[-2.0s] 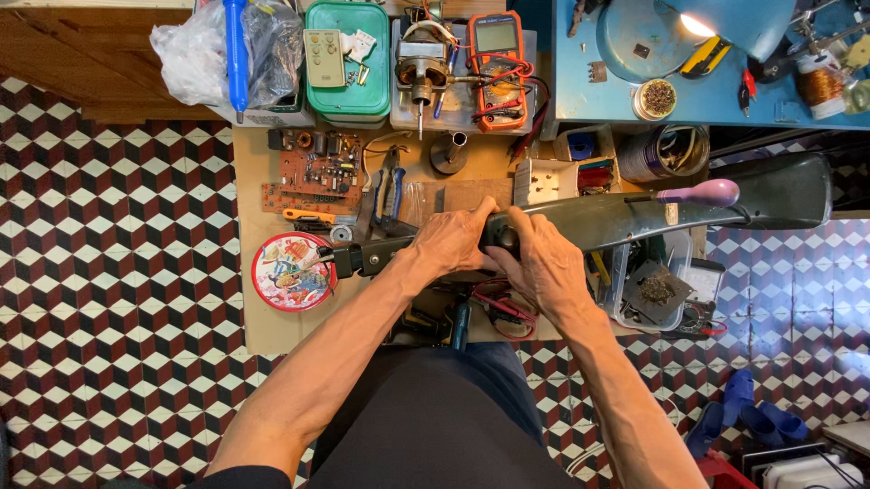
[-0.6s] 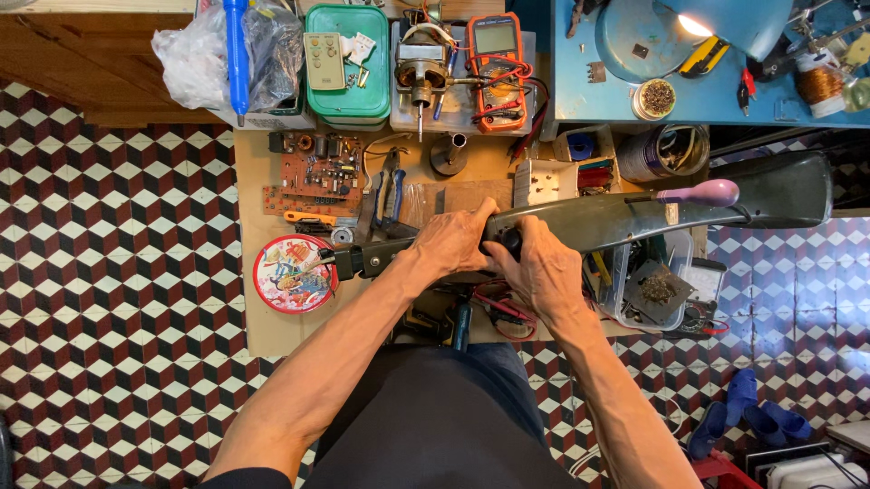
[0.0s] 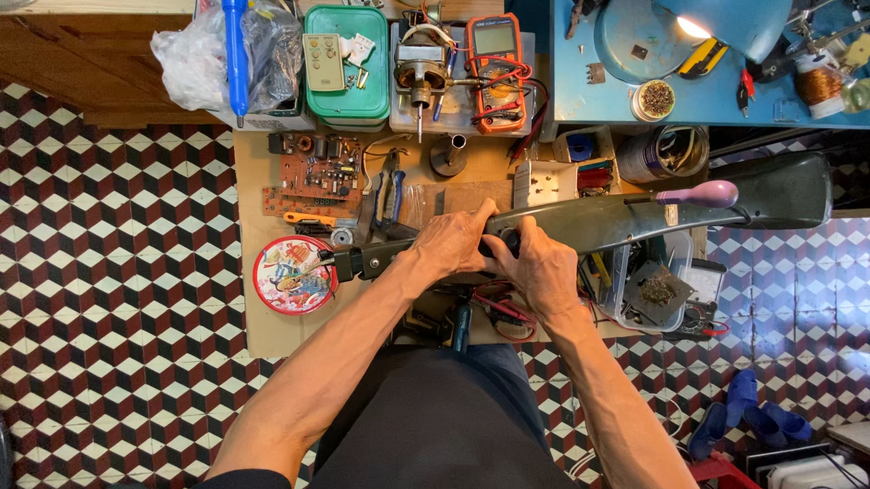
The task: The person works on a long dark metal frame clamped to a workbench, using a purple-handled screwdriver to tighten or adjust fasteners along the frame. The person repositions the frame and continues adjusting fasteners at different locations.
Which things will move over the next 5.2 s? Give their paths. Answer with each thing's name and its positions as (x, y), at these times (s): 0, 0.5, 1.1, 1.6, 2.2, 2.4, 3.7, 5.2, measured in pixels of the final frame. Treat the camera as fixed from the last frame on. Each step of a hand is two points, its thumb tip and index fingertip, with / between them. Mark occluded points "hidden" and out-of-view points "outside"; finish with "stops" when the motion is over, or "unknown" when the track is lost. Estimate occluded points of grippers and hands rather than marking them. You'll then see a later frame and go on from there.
right hand: (494, 241)/(526, 234) (492, 254)/(507, 216) (492, 244)/(519, 231) (486, 250)/(504, 223) (488, 249)/(515, 220) (491, 246)/(521, 235) (490, 242)/(518, 238) (494, 250)/(510, 224)

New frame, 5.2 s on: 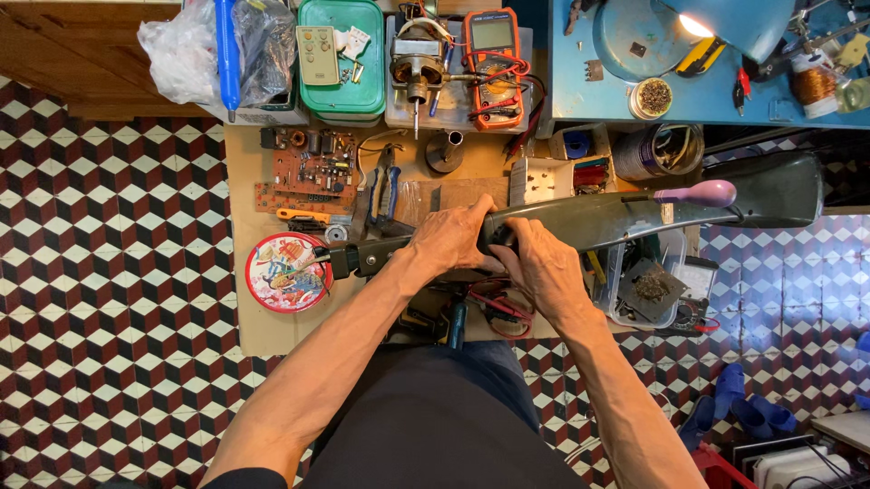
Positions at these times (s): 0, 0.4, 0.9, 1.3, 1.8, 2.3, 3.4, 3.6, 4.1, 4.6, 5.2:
long dark metal frame: (593, 220) (593, 220) (594, 221) (594, 219) (580, 225) (566, 219) (584, 212) (583, 219) (581, 216) (580, 208) (570, 215)
round black knob: (503, 235) (505, 237) (505, 239) (504, 235) (494, 238) (474, 230) (487, 230) (485, 226) (482, 222) stops
left hand: (487, 260)/(485, 214) (485, 259)/(489, 210) (481, 254)/(486, 212) (484, 262)/(486, 213) (472, 249)/(483, 206) (467, 260)/(468, 204) (479, 260)/(463, 206) (477, 259)/(464, 207) (444, 251)/(447, 238) (462, 226)/(468, 224) (507, 229)/(456, 225)
right hand: (494, 248)/(511, 222) (485, 242)/(519, 236) (483, 236)/(521, 239) (489, 245)/(508, 220) (483, 239)/(511, 233) (470, 253)/(494, 237) (479, 250)/(487, 219) (466, 245)/(497, 224) (482, 250)/(481, 212) (501, 252)/(480, 203) (517, 245)/(487, 197)

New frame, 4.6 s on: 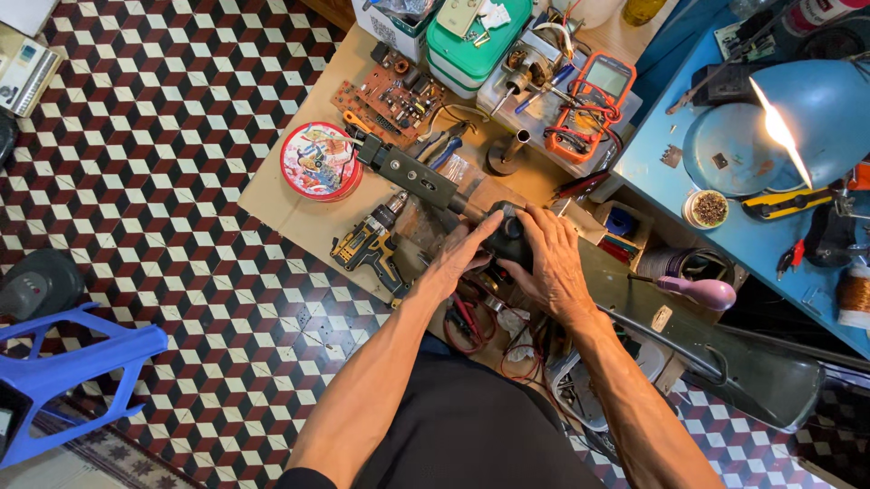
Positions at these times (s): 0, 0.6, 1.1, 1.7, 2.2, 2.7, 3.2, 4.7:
long dark metal frame: (595, 277) (584, 276) (587, 275) (584, 272) (594, 281) (591, 283) (593, 280) (595, 310)
round black knob: (513, 228) (513, 228) (505, 219) (507, 228) (513, 232) (502, 232) (502, 232) (512, 251)
left hand: (493, 219)/(495, 230) (525, 253)/(484, 226) (517, 249)/(494, 227) (516, 246)/(497, 227) (518, 252)/(494, 229) (487, 206)/(499, 217) (497, 202)/(505, 222) (494, 267)/(535, 232)
right hand: (506, 266)/(522, 211) (525, 264)/(531, 208) (492, 232)/(516, 217) (501, 248)/(515, 219) (509, 249)/(531, 216) (502, 274)/(540, 212) (504, 260)/(544, 210) (504, 257)/(526, 255)

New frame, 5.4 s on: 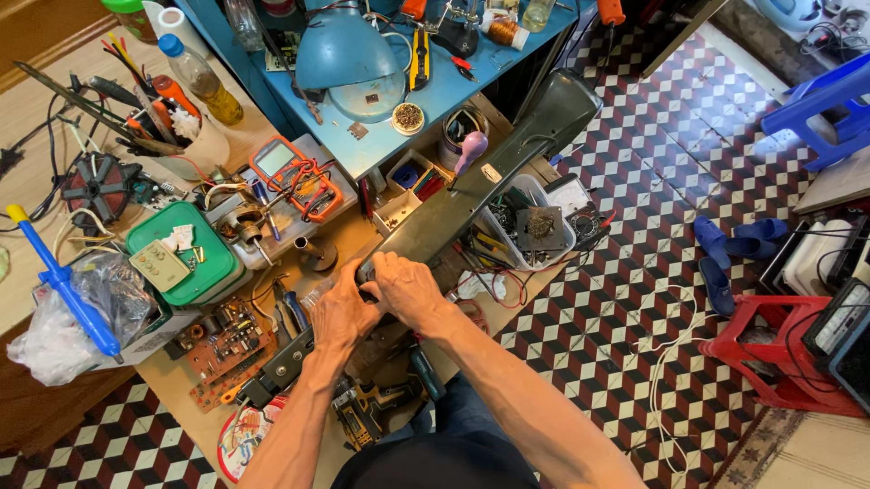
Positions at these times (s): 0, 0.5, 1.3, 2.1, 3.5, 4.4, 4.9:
left hand: (376, 288)/(357, 257) (381, 305)/(347, 261) (381, 294)/(354, 260) stops
right hand: (368, 288)/(387, 271) (377, 289)/(362, 254) (365, 265)/(391, 256) (373, 274)/(392, 251) (361, 280)/(378, 249) (359, 277)/(370, 251) (355, 268)/(381, 252)

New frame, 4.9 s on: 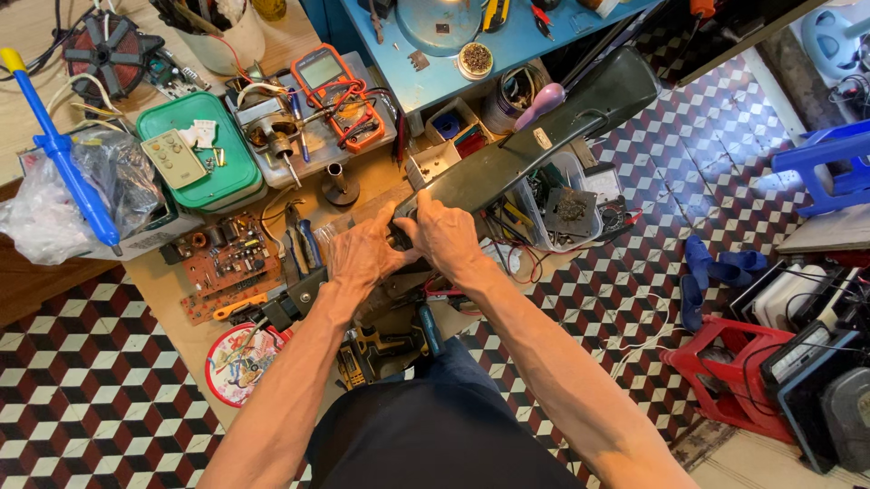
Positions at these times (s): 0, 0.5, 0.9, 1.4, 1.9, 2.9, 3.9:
long dark metal frame: (484, 174) (482, 178) (482, 181) (478, 180) (477, 182) (470, 189) (477, 191)
left hand: (418, 253)/(392, 205) (420, 257)/(389, 210) (404, 271)/(368, 216) (362, 282)/(353, 251) (358, 284)/(351, 256) (428, 259)/(400, 204) (557, 223)/(541, 209)
right hand: (397, 220)/(426, 209) (394, 222)/(428, 213) (457, 201)/(446, 220) (436, 209)/(427, 212) (436, 212)/(428, 217) (567, 309)/(552, 312) (613, 227)/(591, 231)

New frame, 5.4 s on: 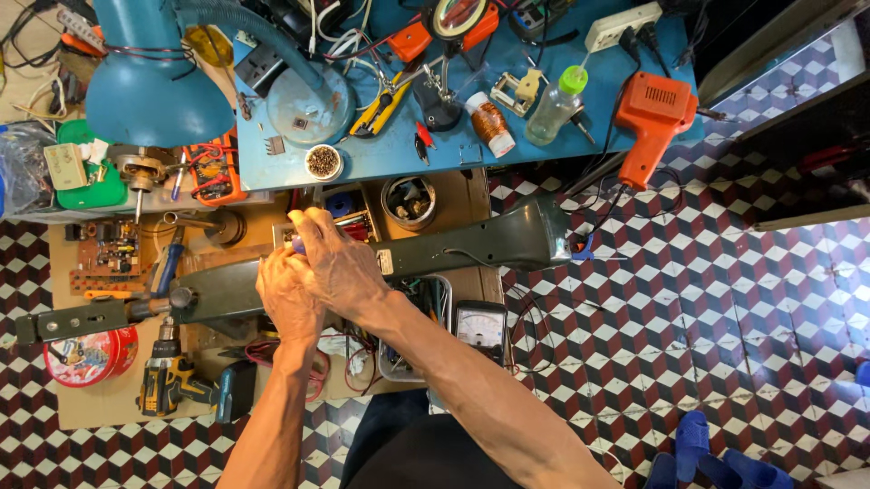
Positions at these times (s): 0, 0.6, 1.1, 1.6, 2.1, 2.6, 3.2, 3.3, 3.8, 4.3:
purple-handled screwdriver: (298, 246) (307, 244) (298, 230) (334, 204) (344, 211) (350, 210) (281, 216) (279, 217) (300, 213) hidden
left hand: (312, 261)/(306, 254) (322, 257)/(310, 242) (301, 253)/(280, 232) (226, 257)/(211, 241) (248, 253)/(249, 247) (202, 258)/(212, 262) (198, 278)/(204, 273) (203, 279)/(209, 276) (218, 271)/(216, 262) (222, 277)/(220, 267)
right hand: (292, 259)/(296, 218) (285, 253)/(295, 221) (282, 244)/(282, 208) (325, 192)/(340, 169) (337, 191)/(357, 177) (345, 196)/(361, 181) (271, 219)/(278, 202) (268, 220)/(274, 202) (287, 209)/(297, 193) (301, 229)/(301, 225)

